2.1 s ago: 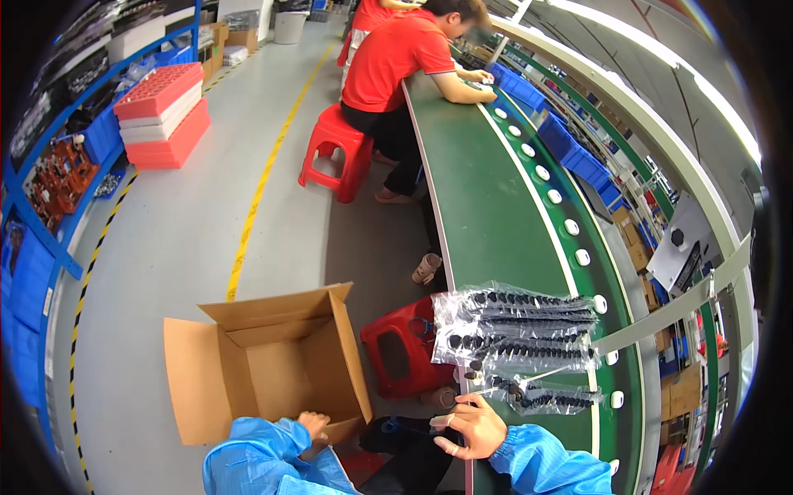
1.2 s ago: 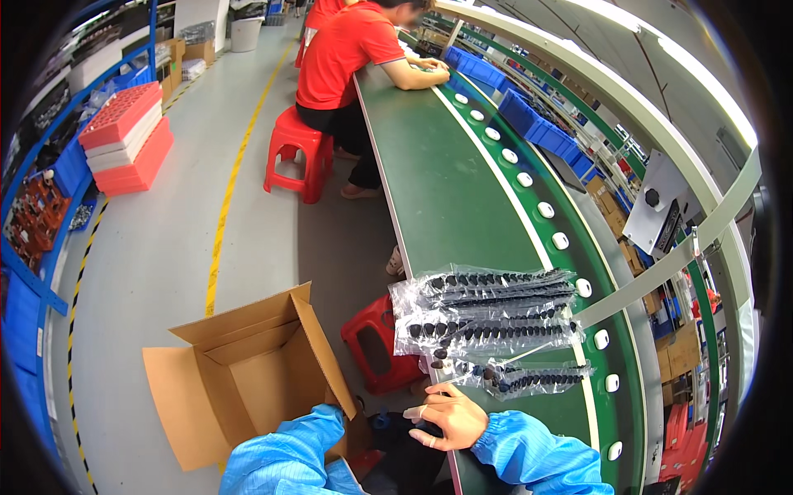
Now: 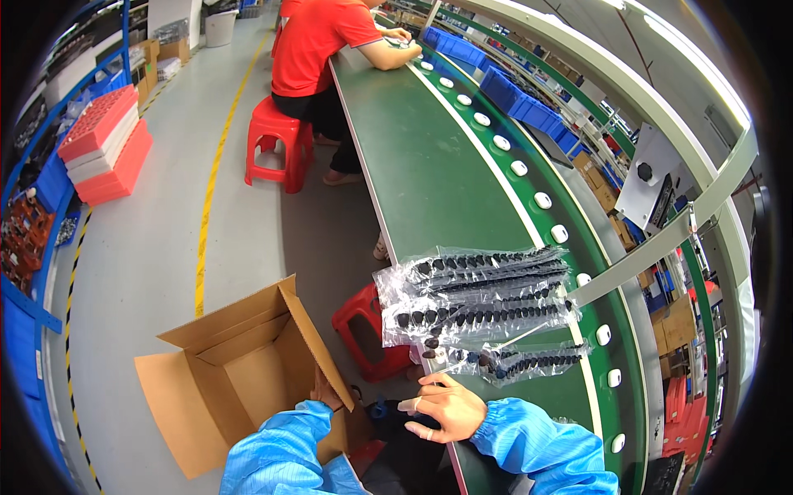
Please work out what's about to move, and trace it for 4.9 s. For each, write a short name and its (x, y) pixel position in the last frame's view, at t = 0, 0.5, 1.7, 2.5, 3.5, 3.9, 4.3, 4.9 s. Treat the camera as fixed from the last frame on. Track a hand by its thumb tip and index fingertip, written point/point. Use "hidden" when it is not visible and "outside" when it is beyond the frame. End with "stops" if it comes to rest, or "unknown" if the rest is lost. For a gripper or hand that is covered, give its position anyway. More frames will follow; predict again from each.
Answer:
brown cardboard sheet: (295, 361) (285, 357) (264, 371) (281, 378) (281, 374) (281, 374) hidden hidden
creased cardboard sheet: (243, 340) (243, 340) (243, 340) (243, 340) (248, 337) (249, 348) (264, 370) hidden
left hand: (352, 309)/(344, 292) (334, 345)/(326, 328) (278, 387)/(265, 363) (262, 395)/(251, 376) (260, 344)/(260, 341) (274, 380)/(277, 374) (294, 408)/(290, 402) (303, 399)/(300, 395)
right hand: (411, 427)/(406, 408) (411, 425)/(404, 410) (419, 426)/(413, 411) (418, 426)/(413, 412) (422, 428)/(417, 414) (424, 426)/(419, 413) (420, 426)/(414, 414) (389, 420)/(381, 402)

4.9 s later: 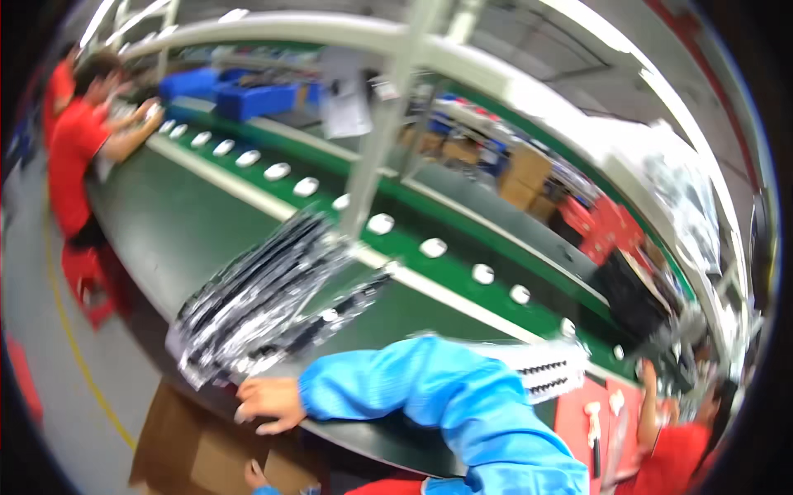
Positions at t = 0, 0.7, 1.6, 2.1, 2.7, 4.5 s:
clear plastic bag of white rolls: (657, 186) (698, 200) (702, 161) (671, 156) (538, 255) (594, 299)
left hand: (257, 457)/(254, 457) (239, 439)/(227, 426) (364, 483)/(361, 471) (398, 482)/(395, 469) (391, 489)/(390, 473) (628, 226)/(629, 212)
right hand: (272, 430)/(253, 418) (659, 215)/(701, 176) (746, 175)/(743, 182) (578, 80)/(574, 85) (692, 259)/(690, 262) (606, 332)/(604, 324)

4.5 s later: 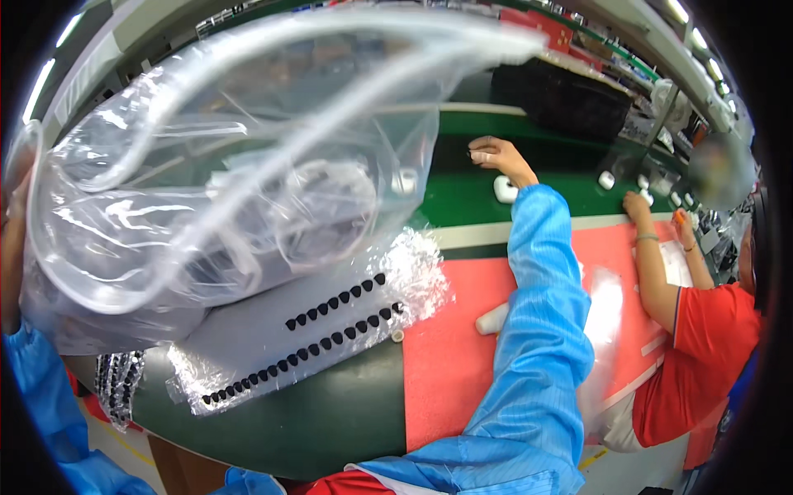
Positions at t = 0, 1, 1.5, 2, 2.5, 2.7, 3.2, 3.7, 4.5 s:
clear plastic bag of white rolls: (242, 198) (211, 204) (184, 199) (86, 276) outside outside (199, 483) (229, 481) (231, 458)
left hand: (58, 170)/(65, 138) (55, 191)/(61, 159) unknown
right hand: (484, 161)/(480, 150) outside (357, 236)/(339, 168) (83, 293)/(86, 249) (204, 494)/(183, 487) (218, 492)/(199, 486) (218, 463)/(198, 459) (227, 470)/(215, 474) (249, 479)/(243, 469)

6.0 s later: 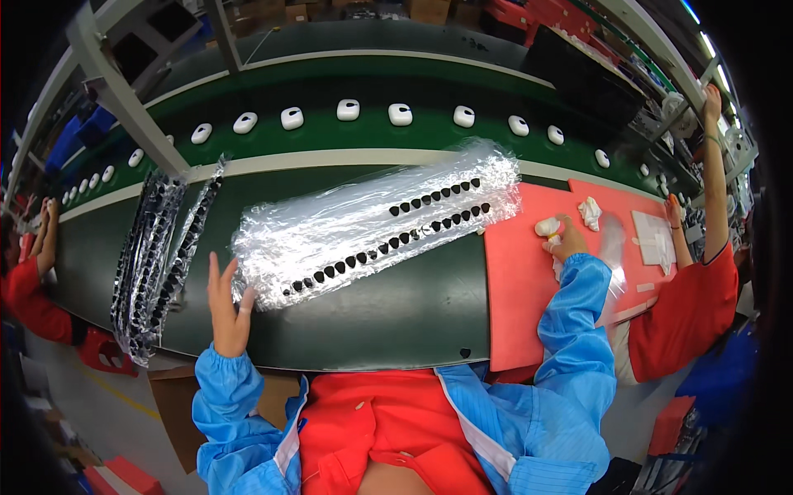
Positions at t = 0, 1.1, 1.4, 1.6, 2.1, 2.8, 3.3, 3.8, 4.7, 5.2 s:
small white-headed mallet: (551, 235) (472, 359) (509, 315) (520, 267) (467, 247) (481, 233) hidden (558, 97) outside (522, 159)
small black plastic piece: (465, 353) hidden hidden (500, 309) (445, 302) hidden hidden hidden hidden hidden
right hand: (547, 244)/(560, 218) (467, 373)/(472, 354) (490, 333)/(483, 318) (509, 285)/(497, 288) (447, 259)/(439, 268) (461, 252)/(454, 254) outside (548, 110)/(551, 101) outside (509, 172)/(517, 161)

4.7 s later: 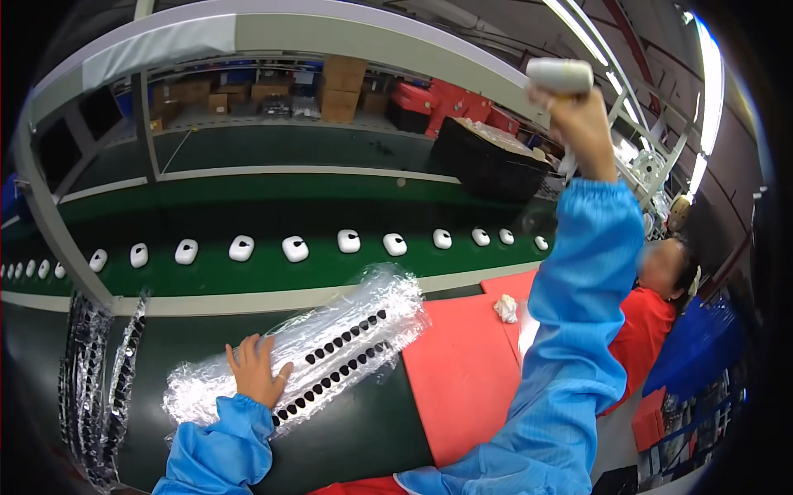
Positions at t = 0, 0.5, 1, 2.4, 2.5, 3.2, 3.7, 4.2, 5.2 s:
small white-headed mallet: (563, 87) (433, 275) (532, 287) (355, 342) stops
stack of clear film strips with two rows of black pieces: (304, 353) (302, 352) (374, 364) (344, 378) stops
left hand: (286, 367)/(269, 339) (289, 359)/(271, 331) (308, 388)/(303, 354) (297, 367)/(297, 366) stops
right hand: (524, 95)/(531, 88) (421, 291)/(428, 276) (512, 299)/(518, 293) (354, 361)/(352, 355) stops

